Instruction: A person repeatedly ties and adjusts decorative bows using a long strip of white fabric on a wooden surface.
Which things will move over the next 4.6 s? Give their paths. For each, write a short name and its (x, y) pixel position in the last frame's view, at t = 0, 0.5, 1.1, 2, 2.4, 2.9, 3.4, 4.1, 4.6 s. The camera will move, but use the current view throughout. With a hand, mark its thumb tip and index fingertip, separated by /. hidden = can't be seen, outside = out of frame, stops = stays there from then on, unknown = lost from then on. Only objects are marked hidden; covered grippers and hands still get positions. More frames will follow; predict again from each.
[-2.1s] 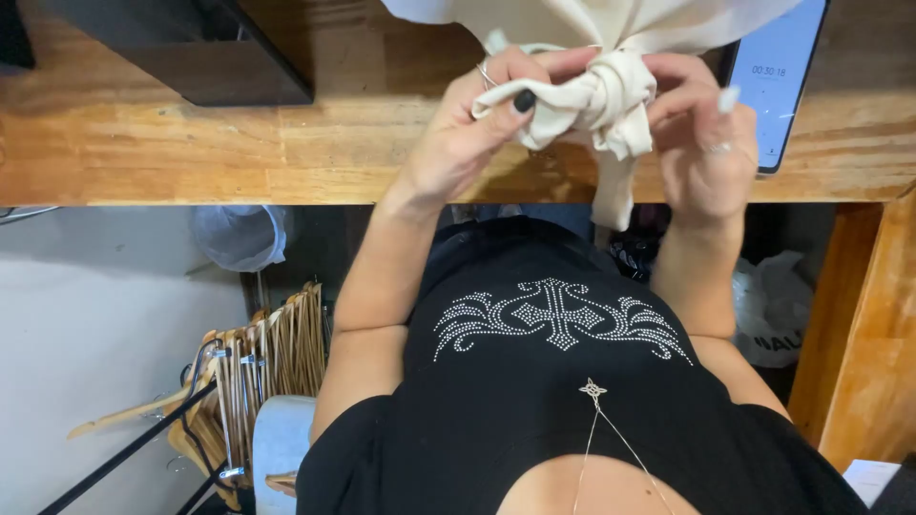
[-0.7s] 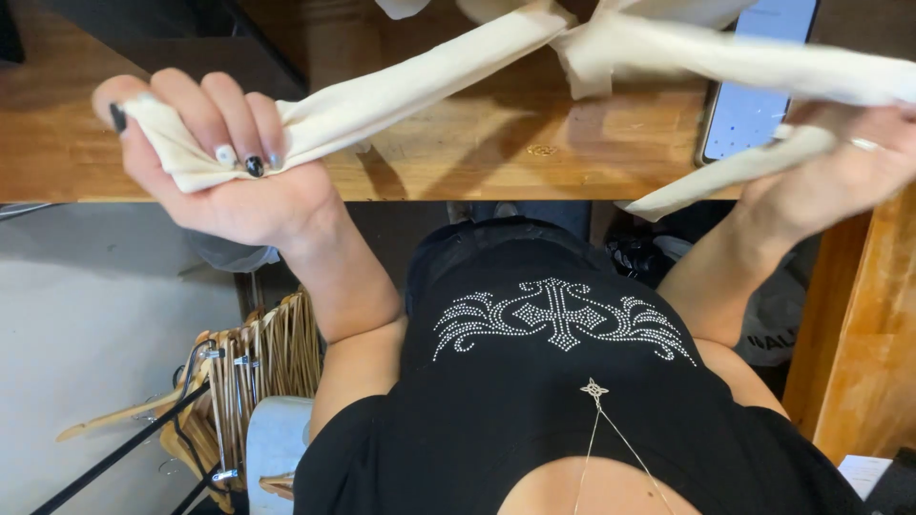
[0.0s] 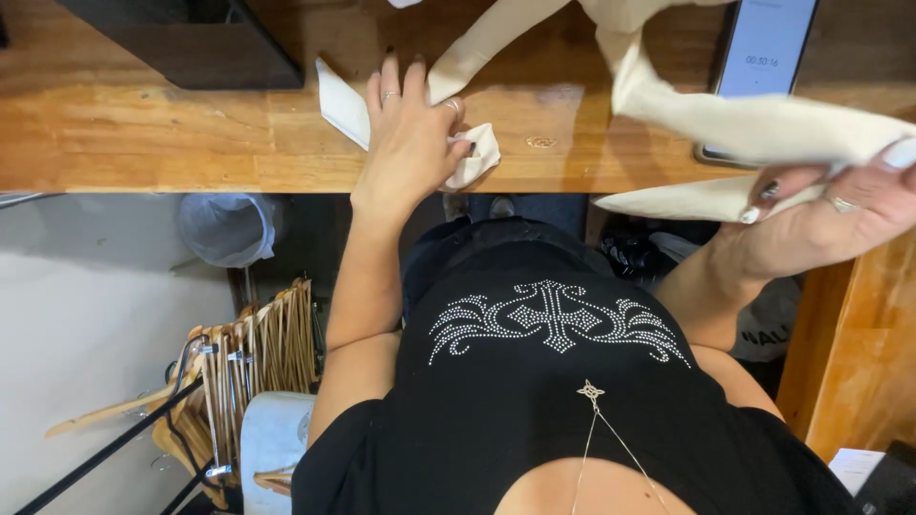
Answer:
cream-white fabric with long ties: (613, 26) (597, 43) (590, 75) (584, 70) (601, 58) (580, 59) (588, 60) (577, 71) (586, 76)
left hand: (466, 143)/(452, 129) (506, 150)/(544, 90) (449, 66)/(546, 75) (512, 178)/(523, 189) (555, 151)/(547, 124) (549, 199)/(605, 176) (574, 98)/(589, 69) (559, 103)/(575, 68) (590, 155)/(607, 54)
right hand: (880, 161)/(881, 142) (644, 198)/(644, 158) (793, 133)/(786, 111) (609, 133)/(612, 89) (707, 48)/(685, 65) (590, 119)/(561, 105) (590, 147)/(598, 146) (609, 131)/(599, 87) (621, 136)/(614, 108)

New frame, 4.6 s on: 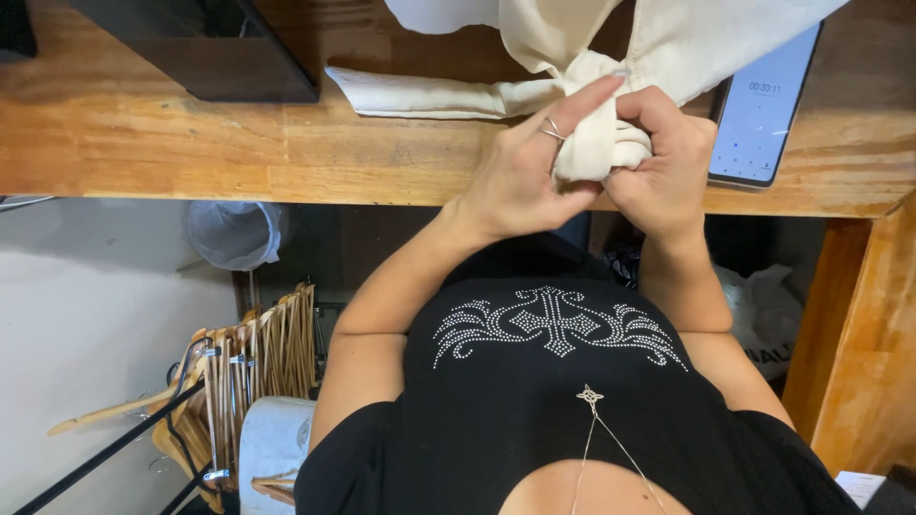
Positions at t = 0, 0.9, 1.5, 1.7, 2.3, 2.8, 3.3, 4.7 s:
cream-white fabric with long ties: (590, 103) (578, 90) (591, 100) (596, 90) (576, 82) (585, 95) (646, 54) (597, 29)
left hand: (592, 178)/(610, 84) (566, 120)/(570, 94) (582, 159)/(548, 76) (534, 111)/(484, 69) (513, 114)/(491, 125) (556, 160)/(536, 171) (447, 70)/(444, 84) (513, 123)/(514, 102)
right hand: (623, 160)/(616, 133) (602, 158)/(581, 126) (682, 117)/(687, 110) (748, 106)/(744, 108) (676, 113)/(673, 116) (595, 103)/(610, 48) (701, 74)/(684, 62) (675, 123)/(644, 113)

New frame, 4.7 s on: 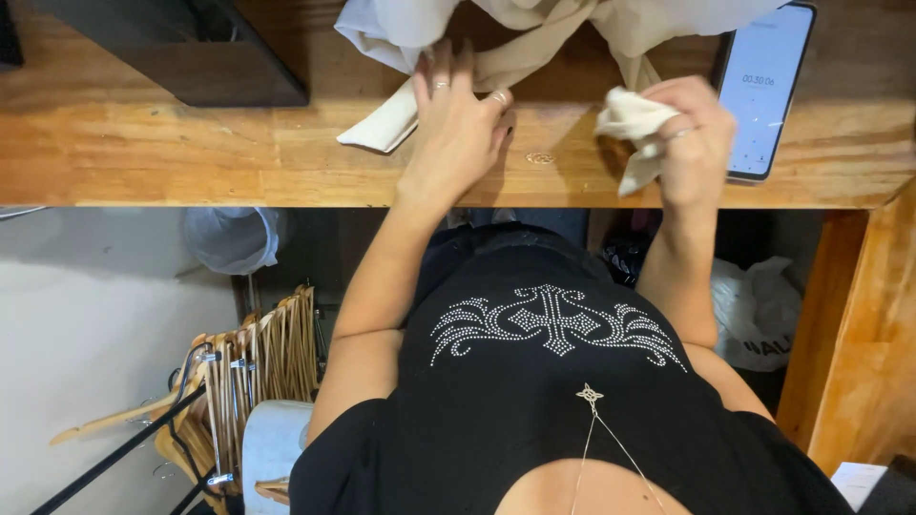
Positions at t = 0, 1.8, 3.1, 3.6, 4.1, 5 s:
cream-white fabric with long ties: (587, 26) (541, 68) (563, 94) (593, 89) (588, 84) (574, 73)
left hand: (505, 123)/(505, 101) (543, 56)/(557, 48) (503, 66)/(514, 56) (613, 175)/(575, 59) (566, 106)/(576, 56) (568, 124)/outside
right hand: (667, 120)/(636, 110) (592, 114)/(594, 21) (627, 107)/(587, 137) (621, 117)/(623, 120) (603, 127)/(621, 68) (610, 82)/(616, 73)

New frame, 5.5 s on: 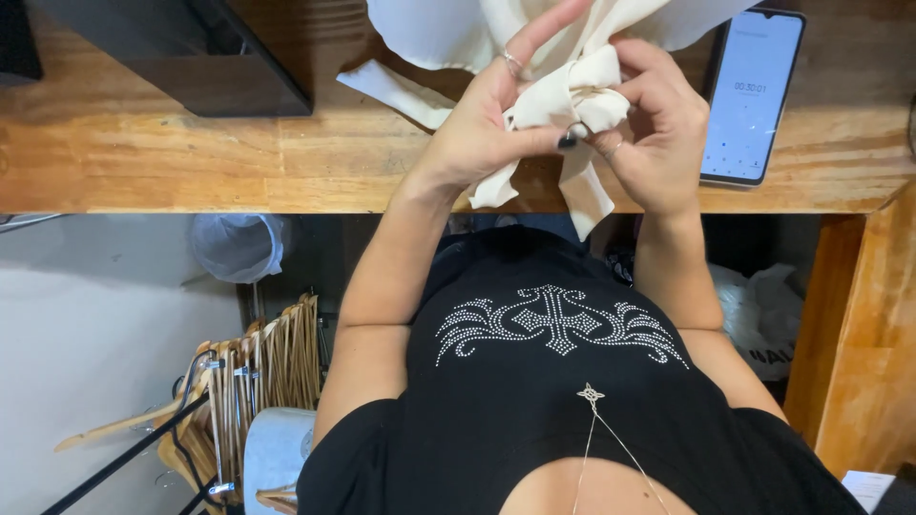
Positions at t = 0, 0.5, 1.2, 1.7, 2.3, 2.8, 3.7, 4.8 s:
cream-white fabric with long ties: (580, 83) (569, 89) (568, 83) (580, 86) (590, 64) (585, 96) (594, 40) (578, 44)
left hand: (579, 132)/(580, 4) (480, 83)/(527, 11) (438, 90)/(462, 54) (529, 144)/(576, 112) (438, 60)/(487, 83) (178, 86)/(225, 102) (448, 75)/(427, 98) (469, 145)/(501, 152)
right hand: (588, 126)/(603, 105) (703, 94)/(714, 102) (748, 93)/(768, 95) (686, 85)/(662, 120) (658, 77)/(672, 85) (720, 101)/(738, 122) (850, 140)/(861, 119) (609, 142)/(617, 116)

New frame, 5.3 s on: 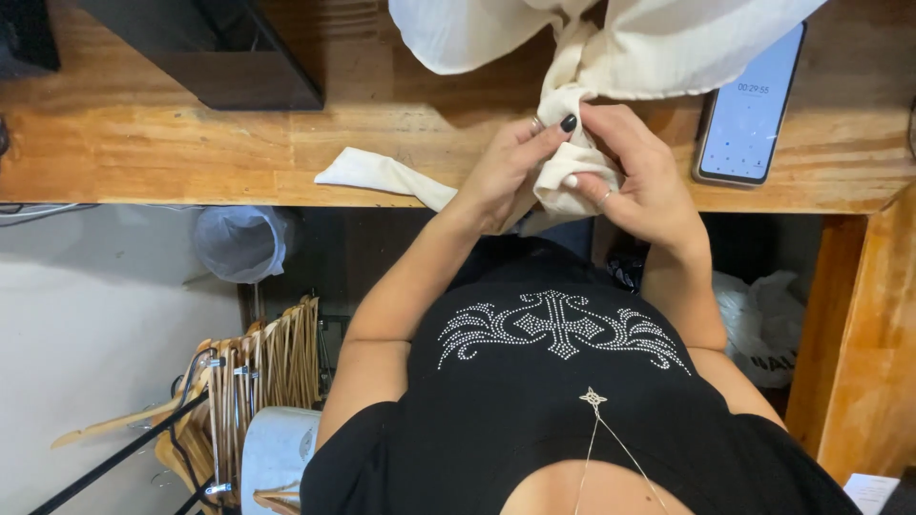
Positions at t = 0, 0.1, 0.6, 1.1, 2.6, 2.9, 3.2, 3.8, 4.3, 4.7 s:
cream-white fabric with long ties: (572, 89) (575, 93) (586, 95) (561, 93) (599, 112) (597, 108) (592, 108) (577, 107) (579, 82) (588, 81)
left hand: (563, 127)/(581, 130) (555, 116)/(564, 107) (535, 106)/(578, 113) (542, 125)/(557, 110) (580, 150)/(588, 77) (612, 145)/(605, 75) (606, 137)/(598, 79) (581, 111)/(586, 73) (560, 113)/(580, 97) (564, 117)/(593, 68)
right hand: (573, 179)/(576, 110) (576, 193)/(588, 112) (640, 168)/(611, 170) (595, 152)/(595, 120) (602, 133)/(600, 138) (584, 113)/(623, 93) (617, 126)/(612, 100) (631, 154)/(607, 166) (635, 91)/(621, 53) (599, 118)/(608, 109)

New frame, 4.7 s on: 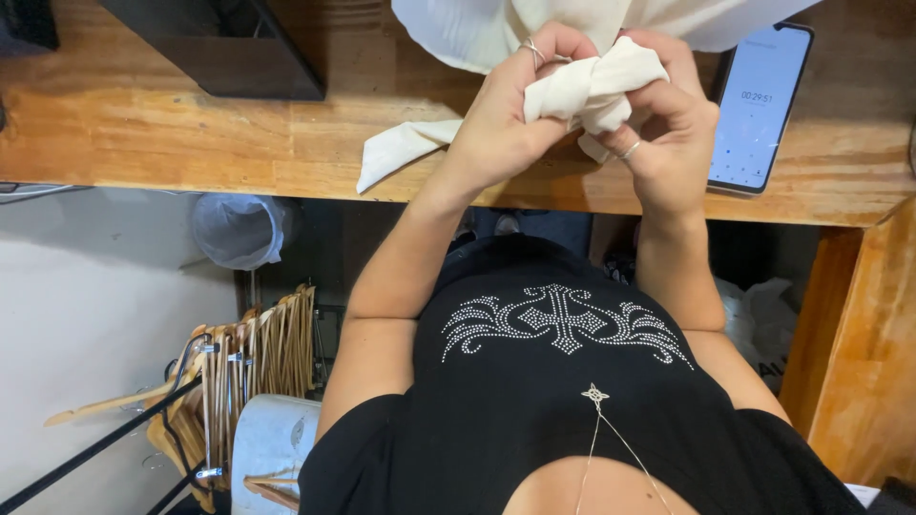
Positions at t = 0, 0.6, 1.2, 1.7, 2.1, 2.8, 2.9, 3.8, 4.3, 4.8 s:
cream-white fabric with long ties: (587, 83) (610, 96) (581, 81) (582, 73) (575, 55) (600, 99) (607, 108) (605, 109) (598, 52) (597, 39)
left hand: (561, 118)/(592, 70) (570, 109)/(567, 33) (521, 94)/(498, 65) (479, 88)/(499, 80) (532, 82)/(517, 39) (477, 82)/(481, 92) (400, 101)/(423, 131) (401, 71)/(370, 91) (490, 128)/(426, 101) (482, 135)/(478, 126)
right hand: (596, 120)/(607, 111) (705, 123)/(701, 127) (686, 119)/(691, 128) (656, 112)/(658, 110) (642, 107)/(647, 82) (630, 124)/(625, 121) (619, 119)/(616, 100) (859, 173)/(836, 153) (659, 124)/(671, 108) (614, 112)/(640, 102)

